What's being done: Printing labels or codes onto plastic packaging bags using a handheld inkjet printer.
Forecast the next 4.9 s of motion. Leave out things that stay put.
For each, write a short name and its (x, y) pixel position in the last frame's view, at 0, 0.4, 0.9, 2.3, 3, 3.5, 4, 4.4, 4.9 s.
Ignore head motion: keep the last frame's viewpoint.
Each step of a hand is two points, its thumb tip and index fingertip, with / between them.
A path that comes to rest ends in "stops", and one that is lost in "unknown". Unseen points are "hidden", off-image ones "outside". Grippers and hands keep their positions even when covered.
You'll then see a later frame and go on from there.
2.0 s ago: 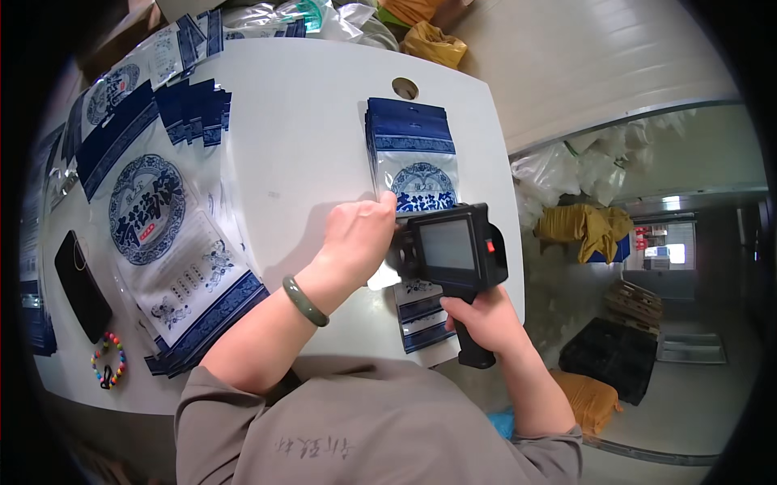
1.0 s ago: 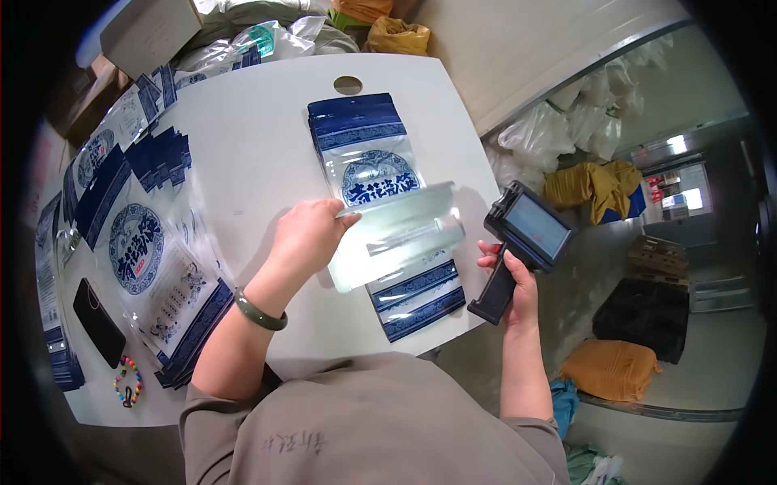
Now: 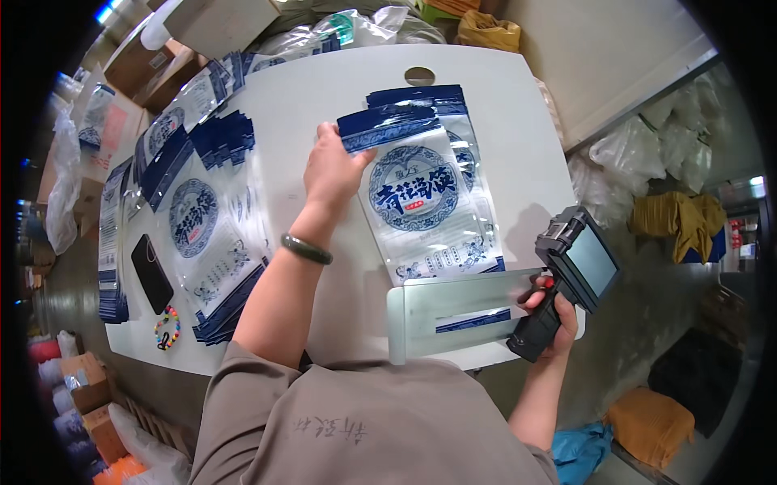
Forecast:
black handheld inkjet printer: (568, 270) (562, 266) (566, 266) (557, 259) (460, 226) (556, 223) (582, 251) (581, 256) (585, 250)
slotted metal guide plate: (461, 313) (459, 315) (470, 310) (433, 213) (399, 230) (433, 214) (470, 254) (470, 254) (468, 245)
blue and white plastic bag: (419, 212) (257, 210) (205, 228) (203, 246) (203, 246) (203, 246) (203, 246) (203, 246) hidden
blue and white plastic bag: (474, 194) (474, 194) (474, 194) (474, 194) (474, 194) (474, 194) (474, 194) (447, 174) (239, 209)
left hand: (374, 151)/(341, 136) (168, 165)/(169, 146) (150, 188)/(126, 190) (389, 206)/(372, 189) (394, 200)/(379, 191) (388, 196)/(378, 188) (425, 217)/(406, 205) (404, 136)/(385, 138) (176, 187)/(178, 192)
right hand: (559, 297)/(544, 280) (557, 294)/(539, 278) (561, 292)/(543, 277) (530, 287)/(524, 270) (449, 279)/(456, 264) (536, 253)/(537, 250) (561, 263)/(548, 252) (560, 265)/(551, 255) (565, 260)/(553, 247)

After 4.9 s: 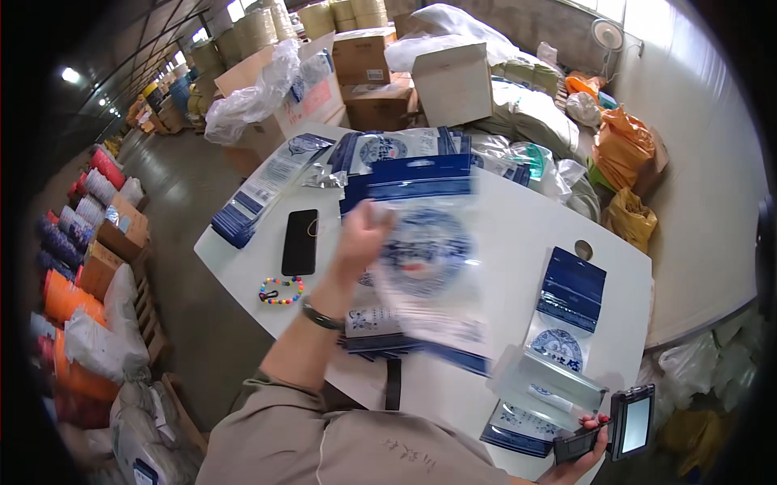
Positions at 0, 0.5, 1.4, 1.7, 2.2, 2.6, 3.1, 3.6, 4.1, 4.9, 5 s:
slotted metal guide plate: (546, 390) (544, 399) (558, 418) (563, 418) (584, 422) (583, 421) (570, 418) (564, 414) (569, 424) (534, 380) (528, 383)
blue and white plastic bag: (425, 267) (384, 257) (385, 265) stops
blue and white plastic bag: (556, 352) (556, 352) (545, 370) (539, 369) (542, 374) (544, 377) (541, 376) (524, 365) (532, 359) (536, 353) (536, 353)
stack of blue and white plastic bags: (555, 354) (555, 354) (549, 361) (546, 358) (548, 361) (552, 363) (550, 364) (528, 350) (532, 346) stops
left hand: (395, 214)/(390, 217) (371, 193)/(359, 177) (554, 302)/(541, 266) (553, 303)/(535, 289) (571, 295)/(546, 268) (572, 295)/(553, 278) (569, 301)/(552, 287) (535, 274)/(519, 255) (506, 394)/(523, 373) (489, 370)/(493, 364) (489, 370)/(492, 362)
right hand: (605, 429)/(601, 417) (606, 431)/(600, 420) (614, 443)/(611, 428) (616, 443)/(612, 427) (620, 446)/(619, 429) (620, 447)/(619, 430) (619, 444)/(616, 427) (617, 443)/(613, 425) (621, 444)/(617, 428) (599, 432)/(596, 417) (601, 430)/(596, 416)

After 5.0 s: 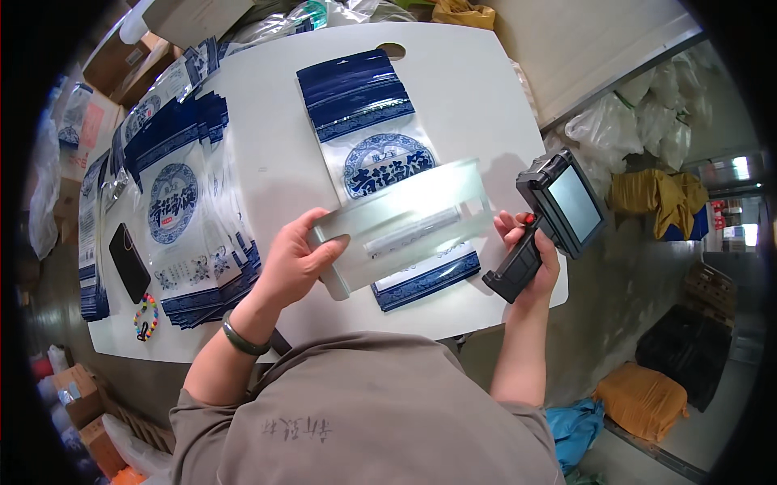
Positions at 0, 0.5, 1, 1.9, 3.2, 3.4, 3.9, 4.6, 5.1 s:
black handheld inkjet printer: (555, 215) (553, 214) (554, 214) (446, 243) (547, 227) (540, 229) (543, 240) (549, 248) (549, 246)
slotted metal guide plate: (404, 226) (403, 226) (398, 224) (376, 241) (410, 240) (413, 261) (418, 262) (417, 271) (419, 277)
blue and white plastic bag: (393, 184) (393, 184) (393, 184) (393, 184) (393, 184) (393, 184) (391, 198) (314, 172) (179, 211)
left hand: (344, 241)/(345, 229) (348, 236)/(330, 223) (348, 226)/(336, 215) (351, 227)/(338, 215) (342, 236)/(342, 234) (350, 261)/(348, 264) (346, 157)/(317, 171) (238, 166)/(229, 151) (127, 192)/(122, 185)
right hand: (539, 232)/(523, 217) (539, 230)/(521, 215) (529, 230)/(518, 215) (436, 300)/(439, 271) (527, 252)/(511, 237) (526, 260)/(506, 244) (524, 273)/(506, 253) (529, 292)/(507, 268) (532, 292)/(510, 270)

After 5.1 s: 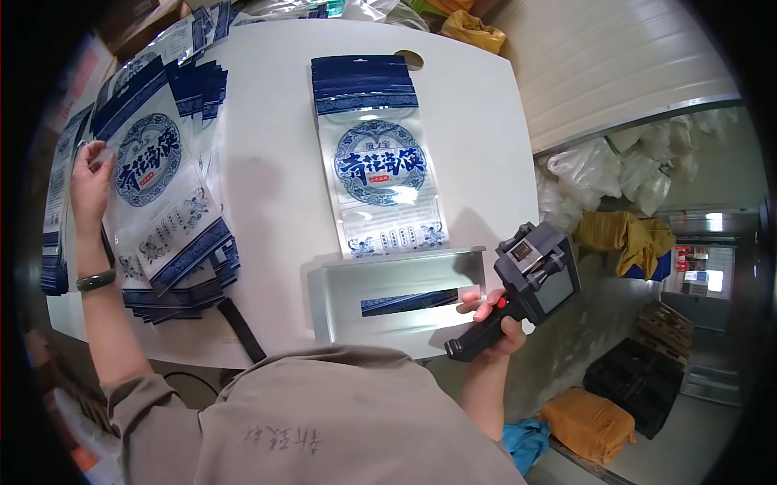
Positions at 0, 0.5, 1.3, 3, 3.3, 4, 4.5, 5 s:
black handheld inkjet printer: (531, 283) (537, 281) (530, 282) (442, 239) (410, 234) (538, 240) (520, 273) (520, 271)
slotted metal guide plate: (401, 295) (414, 293) (407, 290) (360, 227) (347, 230) (383, 217) (412, 317) (406, 329)
left hand: (108, 154)/(104, 144) (218, 189)/(206, 193) (347, 286)/(339, 267) (342, 200)/(331, 194) (344, 204)/(334, 197) (338, 195)/(331, 190) (367, 272)/(353, 269) (343, 141)/(308, 145)
right hand: (509, 323)/(490, 300) (520, 320)/(508, 296) (514, 318)/(499, 295) (423, 293)/(427, 274) (399, 291)/(404, 277) (507, 264)/(500, 261) (507, 303)/(490, 283) (509, 305)/(491, 286)

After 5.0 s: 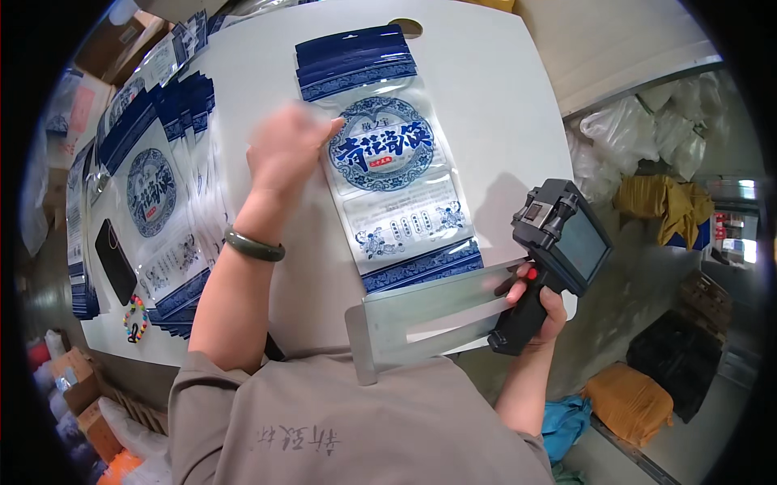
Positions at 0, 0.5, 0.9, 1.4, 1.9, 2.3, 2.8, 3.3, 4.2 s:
black handheld inkjet printer: (556, 250) (554, 248) (551, 247) (530, 244) (562, 258) (560, 249) (558, 245) (553, 249) (561, 252)
slotted metal guide plate: (433, 320) (435, 314) (439, 311) (418, 312) (432, 329) (438, 324) (441, 319) (433, 320) (420, 231)
blue and white plastic bag: (388, 172) (384, 162) (137, 205) stops
blue and white plastic bag: hidden hidden (398, 170) (398, 170) (398, 170) (399, 184) (408, 200) (410, 186) (410, 186)
stack of blue and white plastic bags: (390, 167) (390, 167) (390, 167) (390, 167) (390, 167) (390, 167) (402, 181) (392, 179) (392, 179)
left hand: (342, 125)/(306, 135) (306, 109)/(305, 109) (90, 186)/(98, 178) (257, 214)/(254, 186) (390, 284)/(404, 255) (395, 300)/(410, 276) (406, 298)/(423, 262) (406, 260)/(407, 215) (356, 227)/(344, 220)
right hand: (545, 290)/(524, 268) (547, 287)/(524, 262) (544, 284)/(521, 263) (515, 285)/(496, 260) (544, 299)/(520, 278) (551, 290)/(527, 269) (552, 284)/(530, 264) (547, 285)/(523, 266) (556, 277)/(538, 260)

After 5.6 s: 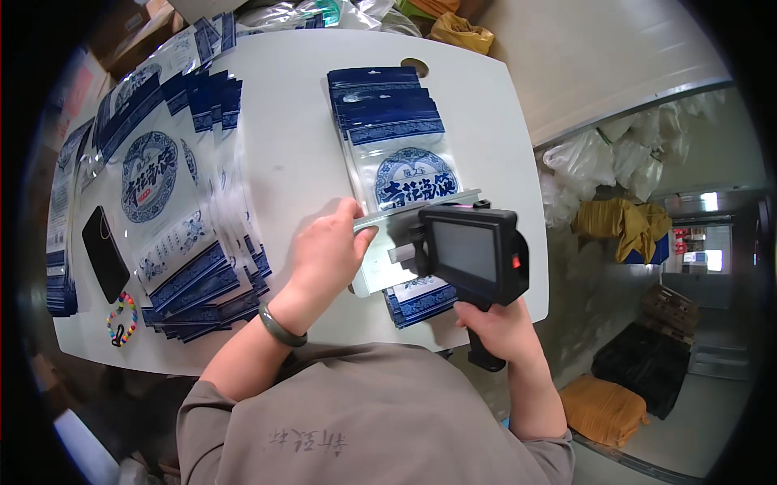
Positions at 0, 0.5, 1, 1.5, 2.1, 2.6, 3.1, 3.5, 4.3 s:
black handheld inkjet printer: (471, 263) (459, 258) (539, 239) (543, 246) (538, 254) stops
slotted metal guide plate: (391, 249) (389, 252) (420, 240) (434, 274) (439, 277) (444, 293) (445, 301) (424, 237) (410, 232)
blue and white plastic bag: (418, 198) (418, 198) (418, 198) (418, 198) (391, 200) (144, 212) (155, 209) stops
left hand: (371, 230)/(356, 220) (373, 231)/(360, 218) (370, 228)/(357, 217) (385, 246)/(367, 247) (362, 146)/(348, 144) (101, 180)/(102, 178) (382, 257)/(384, 237) (378, 238)/(370, 221) (360, 222)/(343, 210)
right hand: (461, 305)/(463, 279) (457, 299)/(460, 277) (518, 265)/(516, 263) (526, 266)/(510, 256) (529, 270)/(516, 258) (535, 274)/(520, 260) (538, 278)/(524, 264) (528, 272)/(517, 257) (529, 269)/(514, 257)

